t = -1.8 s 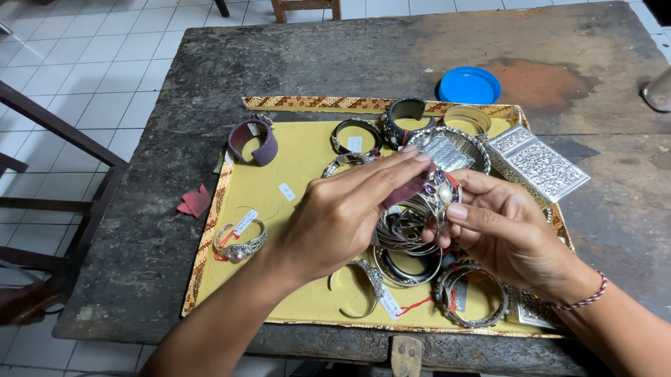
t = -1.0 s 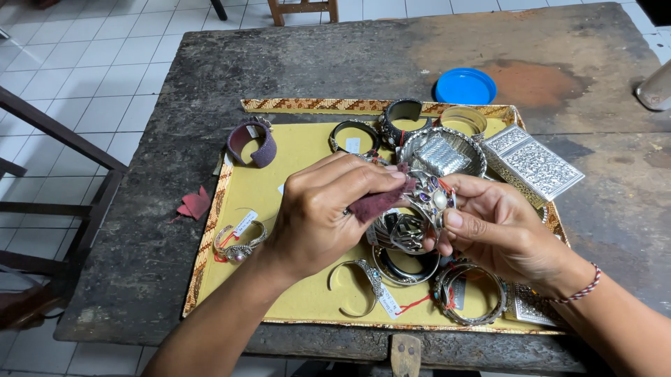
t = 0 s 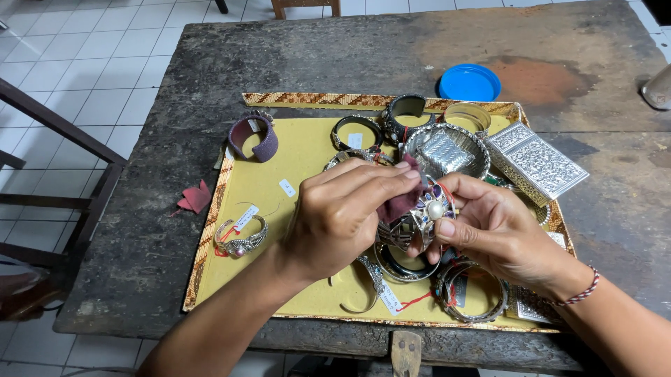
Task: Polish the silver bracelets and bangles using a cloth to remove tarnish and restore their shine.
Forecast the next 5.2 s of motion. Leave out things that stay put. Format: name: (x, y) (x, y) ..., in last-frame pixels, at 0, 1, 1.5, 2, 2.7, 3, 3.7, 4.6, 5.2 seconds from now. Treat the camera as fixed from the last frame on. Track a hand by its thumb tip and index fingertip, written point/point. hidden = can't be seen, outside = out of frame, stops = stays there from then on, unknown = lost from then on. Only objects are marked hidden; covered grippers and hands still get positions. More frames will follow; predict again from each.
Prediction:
maroon polishing cloth: (399, 201) (391, 181) (400, 187) (411, 168) (420, 183) (439, 197) (443, 204) (408, 188) (398, 213)
silver cuff with pearl and purple stones: (429, 210) (426, 191) (429, 191) (437, 182) (441, 181) (452, 168) (454, 163) (438, 177) (434, 183)
left hand: (382, 178)/(415, 178) (382, 180)/(395, 166) (376, 186)/(399, 163) (408, 194)/(417, 172) (411, 198)/(419, 158) (431, 209)/(437, 176) (429, 212)/(443, 181) (412, 206)/(407, 196) (431, 231)/(407, 208)
right hand: (438, 231)/(423, 207) (441, 204)/(428, 183) (441, 207)/(435, 187) (449, 185)/(441, 190) (453, 194)/(447, 194) (468, 171)/(464, 180) (471, 168)/(470, 175) (451, 201)/(448, 189) (444, 210)/(446, 200)

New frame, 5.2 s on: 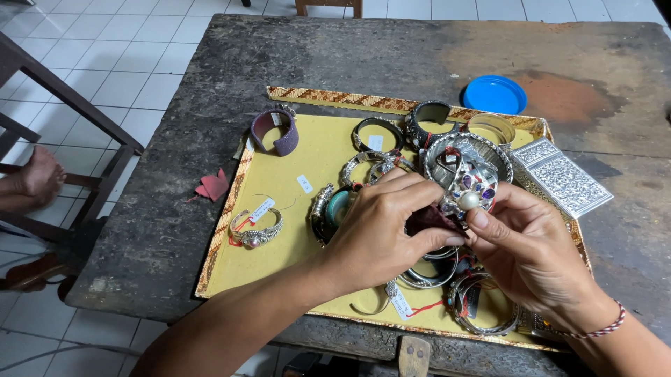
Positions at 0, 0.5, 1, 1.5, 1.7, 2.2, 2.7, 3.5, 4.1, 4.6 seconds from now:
maroon polishing cloth: (432, 219) (442, 216) (441, 227) (431, 214) (427, 222) (430, 226) (429, 235) (428, 223) (432, 224) (413, 198)
silver cuff with pearl and purple stones: (467, 192) (469, 190) (467, 193) (470, 186) (463, 193) (459, 197) (456, 204) (456, 202) (467, 203) (458, 212)
left hand: (465, 240)/(442, 214) (455, 228)/(437, 220) (458, 242)/(435, 222) (447, 225)/(449, 206) (461, 244)/(433, 227) (465, 251)/(416, 224) (463, 267)/(412, 232) (457, 243)/(423, 238) (450, 244)/(439, 241) (409, 178)/(424, 195)
right hand: (474, 220)/(478, 210) (482, 215)/(479, 202) (478, 218)/(479, 211) (490, 198)/(479, 197) (478, 213)/(466, 209) (472, 220)/(466, 211) (470, 229)/(464, 223) (477, 219)/(462, 211) (489, 222)/(477, 208) (479, 219)/(468, 210)

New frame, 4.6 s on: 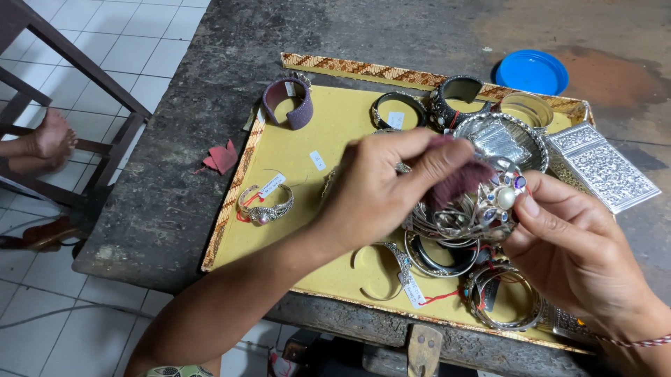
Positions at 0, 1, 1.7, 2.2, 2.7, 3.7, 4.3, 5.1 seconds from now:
maroon polishing cloth: (457, 180) (468, 245) (462, 252) (483, 248) (463, 190) (495, 270) (493, 281) (501, 283)
silver cuff with pearl and purple stones: (495, 199) (539, 235) (533, 244) (546, 242) (511, 197) (493, 239) (493, 247) (483, 257)
left hand: (460, 157)/(467, 178) (471, 226)/(486, 191) (469, 246)/(479, 232) (480, 241)/(497, 225) (460, 180)/(467, 191) (486, 274)/(453, 251) (488, 283)/(449, 253) (491, 296)/(439, 256)
right hand: (520, 208)/(507, 198) (506, 250)/(513, 237) (516, 200)/(532, 242) (552, 225)/(530, 223) (558, 223)/(526, 167) (514, 211)/(502, 255) (510, 218)/(505, 262) (500, 231)/(502, 266)

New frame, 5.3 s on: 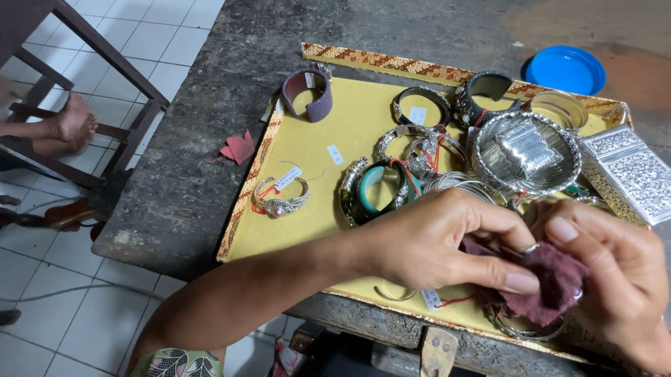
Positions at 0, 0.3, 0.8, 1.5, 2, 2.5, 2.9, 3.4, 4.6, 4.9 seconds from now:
maroon polishing cloth: (540, 278) (530, 280) (519, 257) (526, 270) (512, 260) (507, 214) (508, 196) (482, 185) (475, 183) (480, 214)
silver cuff with pearl and purple stones: (556, 270) (520, 244) (554, 257) (536, 243) (540, 278) (559, 195) (544, 166) (539, 176) (527, 193) (518, 224)
left hand: (529, 291)/(526, 275) (537, 295)/(487, 257) (525, 265)/(528, 251) (534, 276)/(512, 266) (534, 283)/(492, 262) (508, 212)/(526, 206) (504, 195)/(511, 191) (514, 185)/(515, 183) (513, 185)/(514, 182) (505, 217)/(513, 198)
right hand: (560, 226)/(572, 271) (540, 213)/(539, 257) (561, 203)/(568, 252) (561, 220)/(549, 254) (547, 224)/(540, 257) (619, 187)/(630, 158) (566, 191)/(556, 182) (558, 198)/(552, 188) (511, 229)/(520, 198) (500, 249)/(500, 231)

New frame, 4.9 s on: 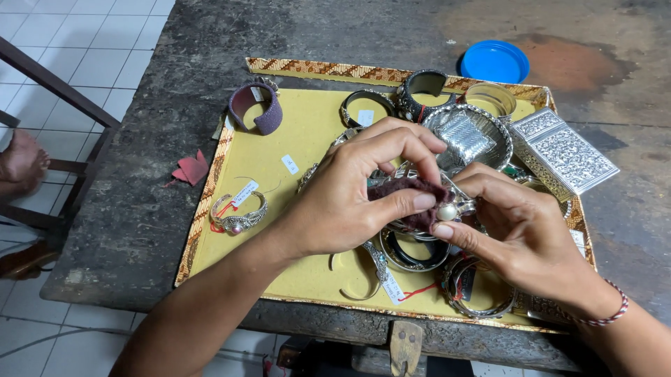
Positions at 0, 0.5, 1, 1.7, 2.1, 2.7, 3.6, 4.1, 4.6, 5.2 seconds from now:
maroon polishing cloth: (409, 201) (414, 211) (403, 161) (410, 180) (416, 180) (418, 215) (403, 179) (409, 202) (460, 175) (437, 191)
silver cuff with pearl and purple stones: (451, 206) (453, 216) (447, 152) (448, 169) (458, 165) (412, 179) (426, 220) (431, 229) (465, 212) (455, 232)
left hand: (432, 201)/(433, 183) (437, 208)/(440, 192) (418, 155)/(406, 151) (426, 167)/(411, 181) (429, 174)/(427, 177) (444, 194)/(436, 178) (418, 152)/(398, 147) (437, 181)/(394, 175) (441, 206)/(464, 146) (453, 191)/(439, 183)
right hand: (438, 232)/(436, 215) (445, 241)/(434, 215) (462, 180)/(459, 161) (455, 198)/(453, 174) (470, 183)/(463, 164) (420, 248)/(422, 213) (445, 251)/(425, 209) (412, 260)/(412, 217) (488, 196)/(449, 167) (473, 205)/(439, 175)

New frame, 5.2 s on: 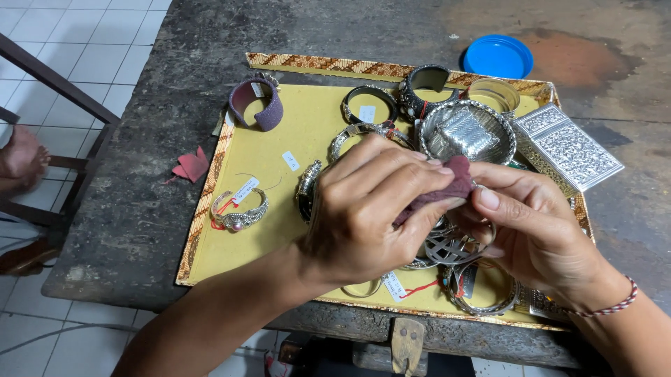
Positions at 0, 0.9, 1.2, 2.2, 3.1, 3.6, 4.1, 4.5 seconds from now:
maroon polishing cloth: (446, 186) (467, 192) (462, 167) (468, 192) (439, 196) (443, 225) (438, 231) (452, 229)
silver cuff with pearl and purple stones: (461, 228) (480, 241) (482, 212) (473, 219) (460, 223) (462, 253) (467, 256) (461, 252)
left hand: (463, 186)/(448, 178) (468, 247)/(490, 161) (459, 200)/(462, 146) (444, 213)/(465, 175) (413, 198)/(432, 185) (429, 229)/(438, 207) (429, 233)/(432, 228) (441, 220)/(455, 205)
right hand: (481, 201)/(445, 170) (498, 179)/(479, 213) (506, 160)/(450, 196) (465, 172)/(444, 226) (427, 254)/(432, 194) (435, 267)/(441, 249) (447, 278)/(435, 243) (440, 270)/(436, 250)

